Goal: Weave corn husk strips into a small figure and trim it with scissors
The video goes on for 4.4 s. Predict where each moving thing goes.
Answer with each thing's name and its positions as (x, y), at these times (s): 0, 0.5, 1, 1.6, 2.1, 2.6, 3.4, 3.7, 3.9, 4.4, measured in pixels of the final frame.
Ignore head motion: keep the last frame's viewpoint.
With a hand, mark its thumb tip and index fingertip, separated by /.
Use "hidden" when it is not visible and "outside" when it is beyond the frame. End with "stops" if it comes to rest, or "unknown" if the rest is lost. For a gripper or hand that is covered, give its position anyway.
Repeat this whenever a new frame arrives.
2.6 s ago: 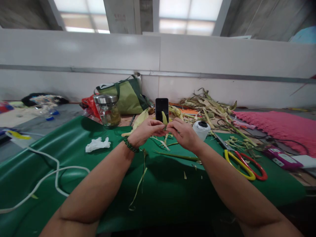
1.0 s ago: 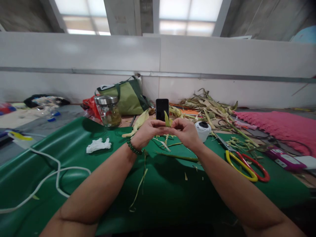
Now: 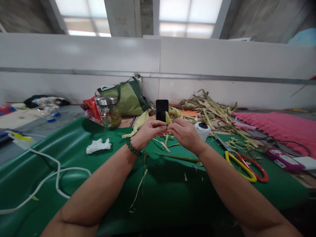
right hand: (169, 128)/(167, 131) (168, 130)/(173, 126) (169, 128)/(169, 130) (169, 129)/(168, 132) (168, 131)/(169, 133) (168, 133)/(171, 134) (168, 131)/(169, 133) (168, 131)/(169, 129) (169, 131)/(170, 130) (168, 132)/(172, 130)

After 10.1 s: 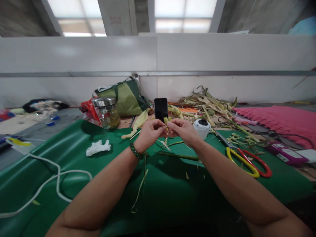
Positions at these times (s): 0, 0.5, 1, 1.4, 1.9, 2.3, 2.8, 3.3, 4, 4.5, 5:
left hand: (170, 127)/(166, 129) (170, 127)/(167, 128) (170, 126)/(166, 127) (171, 125)/(167, 126) (171, 124)/(166, 127) (173, 128)/(168, 127) (172, 124)/(167, 126) (169, 125)/(171, 123) (170, 127)/(170, 124) (171, 123)/(168, 123) (172, 124)/(169, 121)

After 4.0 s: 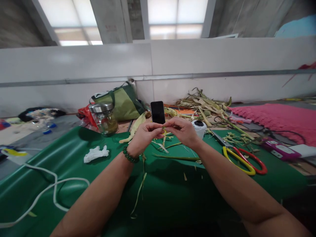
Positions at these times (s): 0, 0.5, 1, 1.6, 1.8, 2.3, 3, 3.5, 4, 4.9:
small woven corn husk figure: (164, 129) (164, 129) (164, 128) (163, 130) (164, 131) (167, 126) (162, 123) (161, 121) (163, 126) (164, 129)
pale corn husk strip: (160, 146) (160, 146) (160, 146) (160, 146) (160, 146) (160, 146) (161, 154) stops
left hand: (166, 130)/(165, 127) (166, 126)/(163, 126) (167, 127)/(164, 124) (166, 126)/(163, 126) (166, 127)/(164, 126) (167, 129)/(162, 135) (168, 132)/(166, 132) (144, 115)/(141, 118) (166, 132)/(164, 127) (167, 130)/(165, 129)
right hand: (165, 128)/(163, 127) (164, 128)/(164, 128) (165, 126)/(164, 126) (163, 129)/(163, 129) (164, 128)/(164, 130) (169, 123)/(169, 125) (168, 123)/(168, 124) (170, 120)/(171, 120) (169, 127)/(168, 127) (168, 128)/(169, 127)

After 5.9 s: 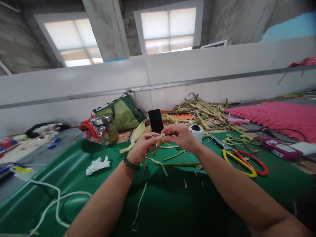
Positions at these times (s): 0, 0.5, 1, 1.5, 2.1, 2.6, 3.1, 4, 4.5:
left hand: (163, 138)/(162, 138) (164, 138)/(163, 139) (162, 136)/(163, 135) (165, 138)/(164, 137) (168, 148)/(165, 149) (166, 147)/(164, 150) (165, 147)/(164, 148) (166, 146)/(165, 147) (164, 143)/(164, 143)
right hand: (161, 139)/(162, 135) (161, 137)/(161, 137) (164, 133)/(165, 131) (163, 133)/(165, 137) (164, 150)/(160, 145) (164, 149)/(161, 146) (164, 151)/(157, 138) (162, 147)/(160, 144) (162, 139)/(163, 141)

